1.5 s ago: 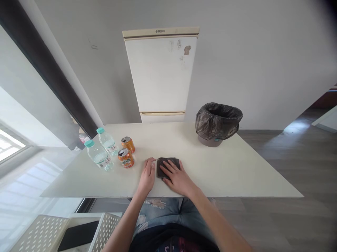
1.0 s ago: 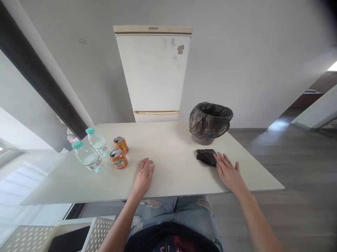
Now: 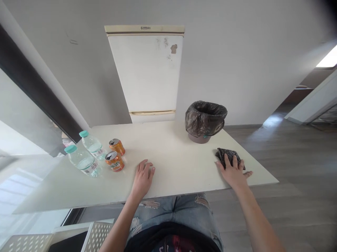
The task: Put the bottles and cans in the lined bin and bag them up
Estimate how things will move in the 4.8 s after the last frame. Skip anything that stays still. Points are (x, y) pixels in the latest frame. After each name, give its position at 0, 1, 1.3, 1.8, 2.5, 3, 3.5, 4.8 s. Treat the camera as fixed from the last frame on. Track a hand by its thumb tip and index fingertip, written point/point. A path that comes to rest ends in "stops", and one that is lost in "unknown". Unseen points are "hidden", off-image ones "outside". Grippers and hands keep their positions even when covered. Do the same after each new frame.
folded black trash bag: (229, 157) (221, 160) stops
small round plastic bin: (201, 131) (201, 131) (193, 134) (160, 151) (156, 153) stops
translucent black bin liner: (205, 119) (200, 119) (192, 121) (157, 141) (156, 146) stops
clear bottle with teal cap: (83, 161) (83, 161) (83, 161) (83, 161) (72, 159) (141, 175) (158, 127) (139, 136)
left hand: (153, 168)/(154, 166) (154, 170)/(154, 167) (153, 169)/(153, 166) (84, 163)/(64, 161) (90, 157)/(66, 157) (140, 176)/(134, 159) (101, 168)/(96, 166) (97, 142)/(81, 140)
right hand: (220, 161)/(226, 155) (205, 119)/(204, 112) (194, 120)/(192, 118) (164, 147)/(157, 145) (175, 152)/(171, 141) (143, 182)/(139, 165) (164, 119)/(168, 118) (159, 122)/(158, 119)

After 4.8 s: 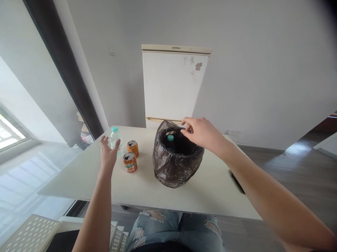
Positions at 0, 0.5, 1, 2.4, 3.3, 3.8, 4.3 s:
clear bottle with teal cap: (115, 142) (111, 134) (174, 143) (185, 143) hidden hidden hidden
orange soda can: (130, 163) (130, 163) (130, 163) (129, 160) (179, 139) hidden hidden
left hand: (119, 140)/(106, 135) (119, 141)/(109, 137) (166, 157)/(161, 140) (136, 161)/(124, 155) (135, 154)/(127, 148) (138, 153)/(120, 142) (140, 149)/(127, 141)
right hand: (183, 131)/(181, 128) (195, 141)/(192, 140) (184, 145)/(182, 133) (186, 146)/(186, 143) (186, 137)/(179, 130) (174, 153)/(173, 157) (177, 150)/(173, 153)

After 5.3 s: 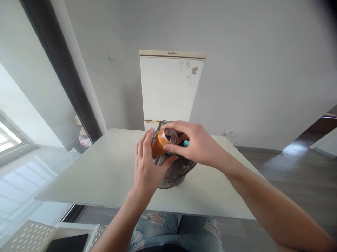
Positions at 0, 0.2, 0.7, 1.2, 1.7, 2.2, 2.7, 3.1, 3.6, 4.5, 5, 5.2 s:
translucent black bin liner: (176, 169) (176, 169) (176, 169) (173, 159) (174, 157) (180, 143) (178, 146) (179, 138) (184, 138) (183, 122) stops
orange soda can: (164, 141) (177, 135) (170, 147) (172, 145) (172, 145) (172, 145) (172, 145) (172, 145) (172, 145) hidden hidden hidden
left hand: (169, 153)/(155, 132) (154, 152)/(146, 142) (146, 156)/(144, 153) (153, 174)/(153, 158) (150, 172)/(154, 172) (131, 138)/(132, 136) (163, 146)/(158, 130) (150, 133)/(151, 133) (142, 130)/(142, 126) (148, 105)/(151, 115) (166, 115)/(175, 116) (173, 121)/(176, 116)
right hand: (167, 146)/(162, 129) (179, 135)/(177, 124) (170, 154)/(167, 150) (207, 139)/(207, 138) (202, 144)/(202, 151) (234, 148)/(228, 161) (201, 142)/(199, 128) (210, 134)/(205, 133) (214, 135)/(205, 128) (210, 110)/(206, 122) (195, 110)/(192, 120) (189, 119)/(184, 118)

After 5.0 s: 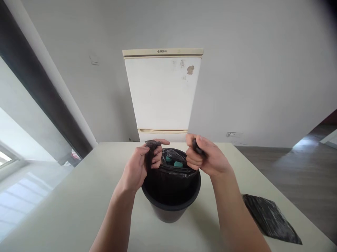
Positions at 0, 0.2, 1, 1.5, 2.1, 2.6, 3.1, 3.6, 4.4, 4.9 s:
translucent black bin liner: (172, 172) (174, 167) (173, 170) (171, 169) (170, 168) (168, 169) (169, 169) (167, 167) (168, 169) (169, 166)
left hand: (152, 146)/(166, 144) (164, 151)/(169, 140) (170, 157)/(174, 152) (166, 158)/(169, 158) (165, 151)/(166, 147) (165, 155)/(162, 166) (163, 153)/(159, 164) (163, 149)/(162, 160) (167, 153)/(168, 156) (159, 146)/(156, 142)
right hand: (196, 135)/(193, 150) (188, 148)/(180, 146) (173, 158)/(181, 155) (175, 162)/(179, 175) (176, 161)/(169, 161) (175, 160)/(169, 166) (174, 158)/(178, 171) (175, 157)/(171, 163) (175, 157)/(172, 164) (180, 159)/(180, 165)

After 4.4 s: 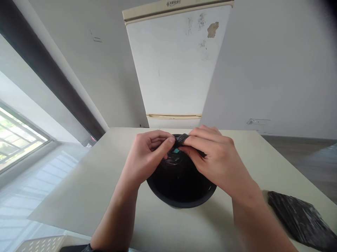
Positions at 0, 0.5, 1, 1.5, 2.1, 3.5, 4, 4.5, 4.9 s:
small round plastic bin: (181, 181) (181, 181) (181, 181) (181, 181) (181, 181) (181, 171) (182, 173) stops
translucent black bin liner: (176, 158) (177, 155) (177, 155) (177, 158) (181, 148) hidden hidden outside (316, 222)
left hand: (175, 138)/(177, 143) (165, 129)/(163, 126) (151, 133)/(149, 129) (179, 139)/(175, 135) (190, 158)/(182, 121) (182, 149)/(180, 144) stops
right hand: (186, 144)/(182, 152) (192, 147)/(192, 154) (210, 151)/(216, 158) (183, 154)/(173, 142) (209, 130)/(203, 132) unknown

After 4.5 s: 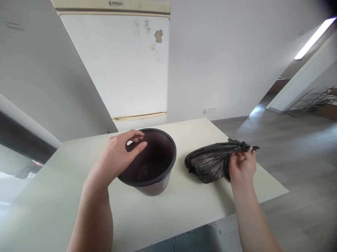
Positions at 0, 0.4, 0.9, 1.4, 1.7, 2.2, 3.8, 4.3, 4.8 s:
folded black trash bag: (227, 176) (227, 176) (241, 173) hidden (160, 129) (161, 125) (142, 136) (157, 129) (183, 114)
small round plastic bin: (149, 163) (150, 163) (149, 163) (149, 164) (146, 170) stops
translucent black bin liner: (213, 161) (214, 160) (212, 151) stops
left hand: (146, 142)/(145, 138) (146, 142)/(145, 138) (146, 142)/(145, 138) (144, 139)/(144, 136) (135, 136)/(135, 124) (108, 123)/(106, 120) (108, 120)/(112, 123) (149, 151)/(135, 120) (138, 135)/(143, 128)
right hand: (245, 146)/(250, 150) (242, 153)/(250, 153) (238, 172)/(244, 175) (275, 159)/(305, 154) (175, 125)/(176, 122) unknown

